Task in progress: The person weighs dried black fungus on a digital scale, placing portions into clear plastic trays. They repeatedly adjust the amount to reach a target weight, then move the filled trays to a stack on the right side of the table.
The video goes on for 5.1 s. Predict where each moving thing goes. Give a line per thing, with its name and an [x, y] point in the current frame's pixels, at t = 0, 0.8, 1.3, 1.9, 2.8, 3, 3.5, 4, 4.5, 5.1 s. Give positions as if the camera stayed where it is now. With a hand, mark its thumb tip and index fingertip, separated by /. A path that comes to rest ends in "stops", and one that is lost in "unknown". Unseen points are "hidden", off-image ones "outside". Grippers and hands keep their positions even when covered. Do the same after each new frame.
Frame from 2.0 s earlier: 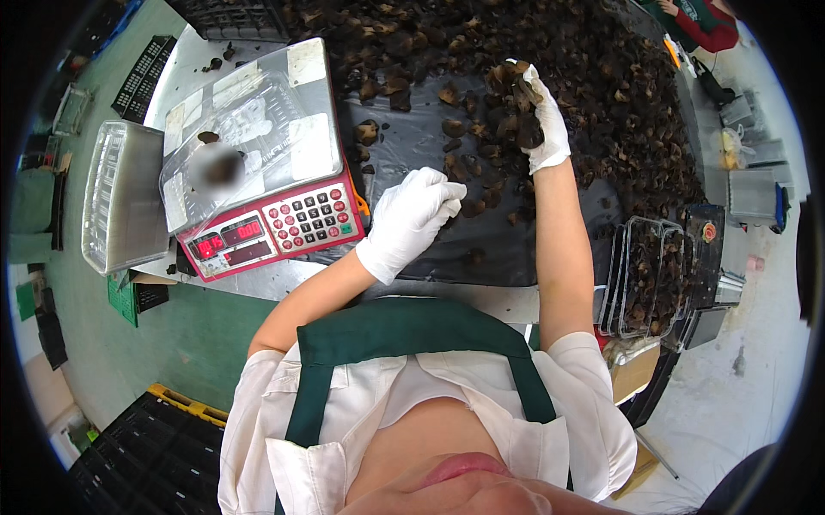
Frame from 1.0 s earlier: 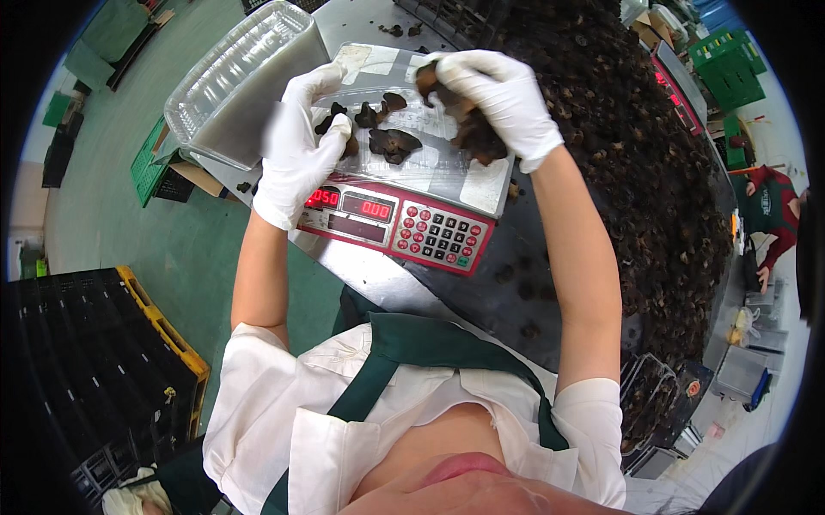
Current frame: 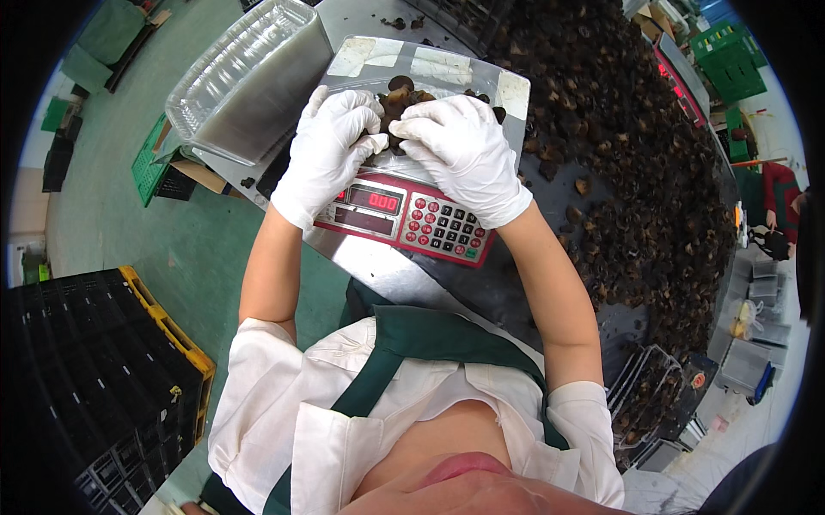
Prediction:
handful of black fungus: [406, 106] [458, 125] stops
small clump of black fungus: hidden hidden hidden hidden [610, 267] [630, 277] [622, 311] [609, 359] hidden hidden
left hand: [380, 143]/[374, 128] [342, 137]/[358, 116] [342, 133]/[339, 113] [402, 142]/[406, 90] [506, 291]/[541, 281] [504, 290]/[536, 279] [505, 289]/[536, 278] [504, 286]/[534, 278] [500, 290]/[527, 288] [550, 280]/[564, 274]
right hand: [408, 147]/[402, 129] [371, 148]/[384, 150] [518, 243]/[524, 236] [579, 258]/[604, 237] [608, 267]/[618, 256] [629, 286]/[629, 274] [628, 317]/[619, 297] [621, 359]/[612, 339] [590, 360]/[610, 344] [584, 325]/[596, 323]

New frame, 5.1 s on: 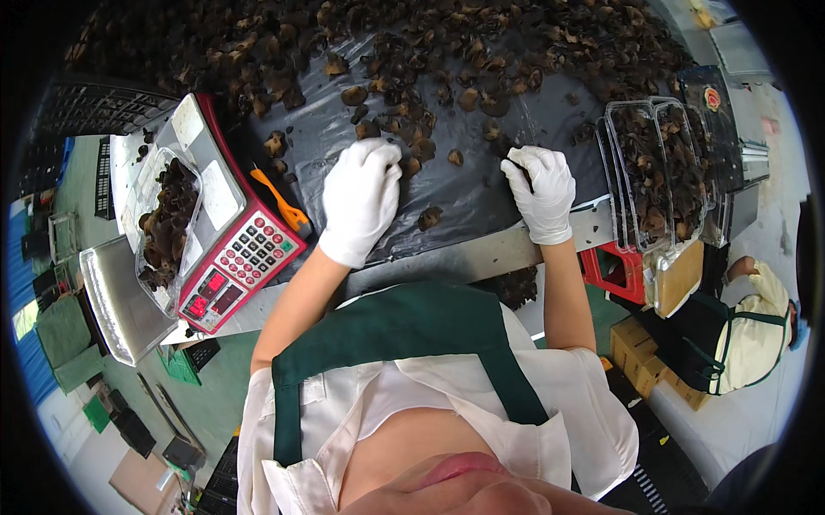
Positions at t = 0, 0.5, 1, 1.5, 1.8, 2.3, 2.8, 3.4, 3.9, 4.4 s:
clear plastic tray: [168, 221] [168, 221] [168, 221] [168, 221] [168, 221] [160, 242] [153, 255] [145, 265] stops
left hand: [396, 170]/[397, 153] [418, 173]/[422, 153] [344, 233]/[340, 219] [168, 254]/[139, 242] [161, 267]/[126, 250] [114, 267]/[121, 230] [114, 248]/[113, 219] [154, 242]/[137, 211] [155, 469]/[86, 410] [210, 469]/[149, 420]
right hand: [502, 161]/[511, 147] [455, 89]/[464, 79] [335, 70]/[339, 49] [156, 227]/[137, 213] [149, 229]/[140, 212] [125, 188]/[154, 177] [127, 175]/[151, 169] [134, 157]/[130, 153] [230, 75]/[212, 115] [191, 432]/[177, 421]

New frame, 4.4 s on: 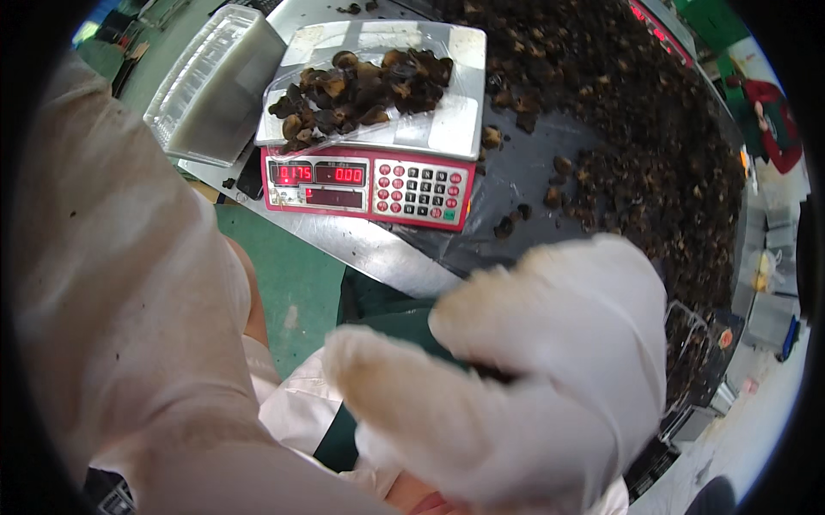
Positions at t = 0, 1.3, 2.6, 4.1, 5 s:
clear plastic tray: [358, 93] [366, 93] [675, 367] stops
clear plastic tray: hidden hidden hidden [224, 53] [393, 87]
left hand: [520, 395]/[616, 289] [261, 109]/[265, 99] [688, 319]/[691, 314] [195, 70]/[192, 56] [603, 193]/[626, 181]
right hand: [481, 329]/[477, 300] [477, 81]/[486, 71] [648, 413]/[647, 409] [629, 178]/[638, 166] [594, 267]/[610, 253]

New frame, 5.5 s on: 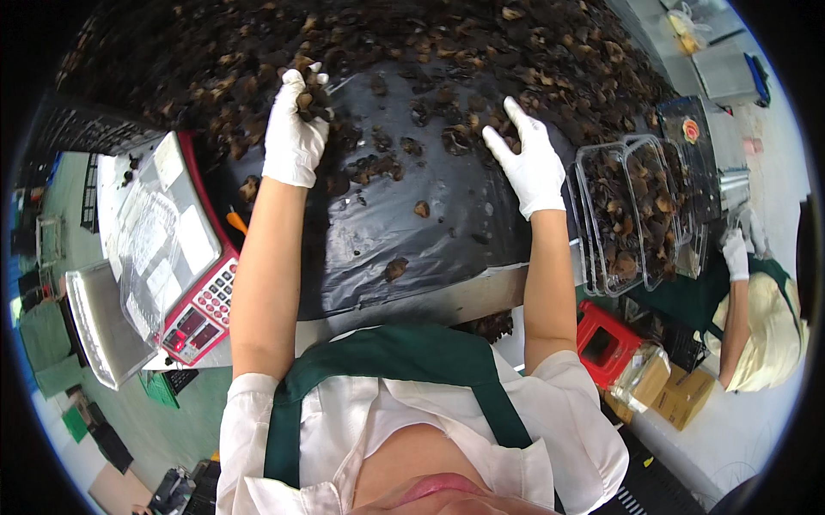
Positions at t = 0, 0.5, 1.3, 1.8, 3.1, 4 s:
handful of black fungus: [311, 98] [317, 128] [146, 298] [159, 263] stops
left hand: [292, 72]/[312, 69] [279, 98]/[327, 83] [125, 284]/[120, 264] [134, 277]/[113, 255] [431, 173]/[449, 150] [419, 207]/[436, 190]
right hand: [492, 133]/[513, 107] [496, 134]/[504, 123] [139, 299]/[132, 272] [311, 139]/[322, 87] [534, 296]/[546, 278] [475, 183]/[486, 172]

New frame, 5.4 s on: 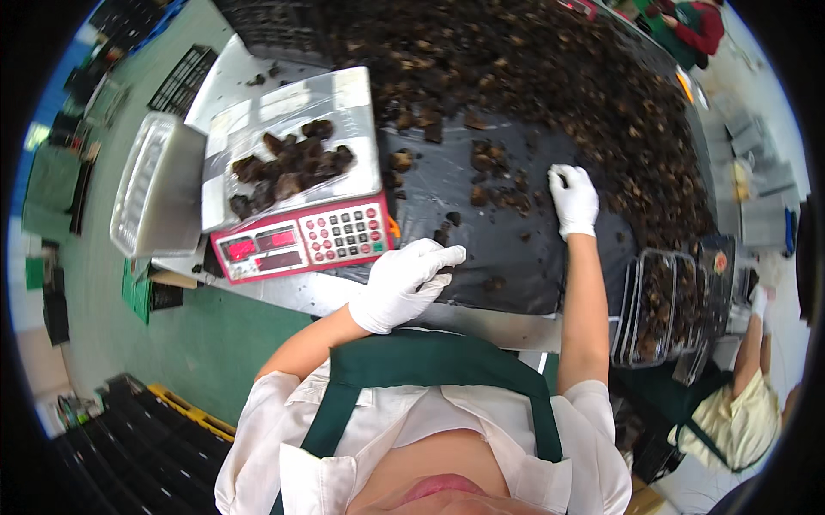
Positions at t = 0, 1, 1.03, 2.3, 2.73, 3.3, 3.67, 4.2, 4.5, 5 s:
left hand: [441, 277]/[459, 255] [273, 172]/[262, 127] [277, 173]/[269, 129] [480, 213]/[488, 192] [474, 235]/[468, 229] [446, 226]/[455, 218] [450, 231]/[455, 230] [475, 284]/[475, 282] stops
right hand: [552, 172]/[555, 170] [283, 153]/[289, 130] [281, 156]/[286, 130] [572, 231]/[568, 217] [505, 208]/[510, 197] [487, 205]/[485, 207] [458, 162]/[468, 196] [473, 155]/[474, 153] [504, 126]/[494, 118] [427, 131]/[437, 136]

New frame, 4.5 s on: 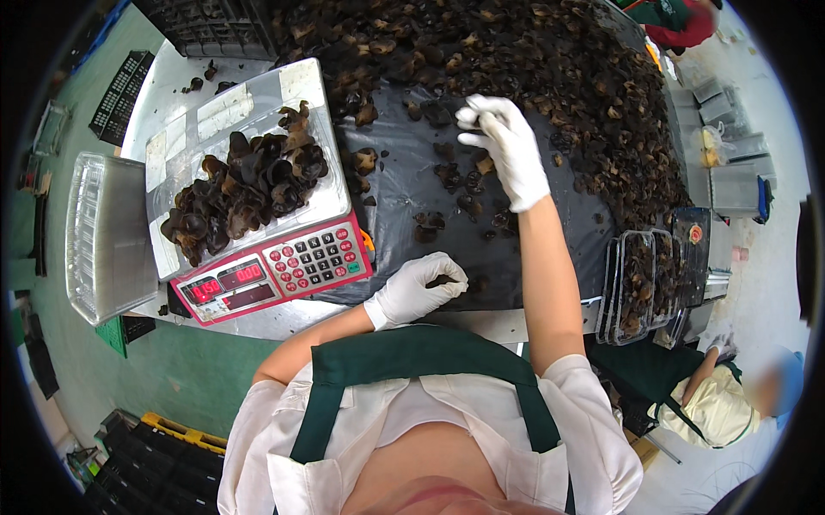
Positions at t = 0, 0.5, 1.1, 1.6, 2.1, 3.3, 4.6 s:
small bunch of black fungus: hidden hidden [480, 169] [485, 163] [460, 231] [432, 287] [157, 216]
left hand: [459, 288]/[457, 286] [460, 291]/[461, 288] [453, 286]/[452, 284] [452, 277]/[461, 269] [443, 259]/[449, 231] [446, 307]/[455, 254] [172, 208]/[155, 176]
right hand: [480, 115]/[468, 105] [392, 122]/[402, 126] [559, 337]/[561, 336] [488, 173]/[506, 162] [461, 247]/[462, 210] [398, 138]/[397, 127] [339, 114]/[334, 85]

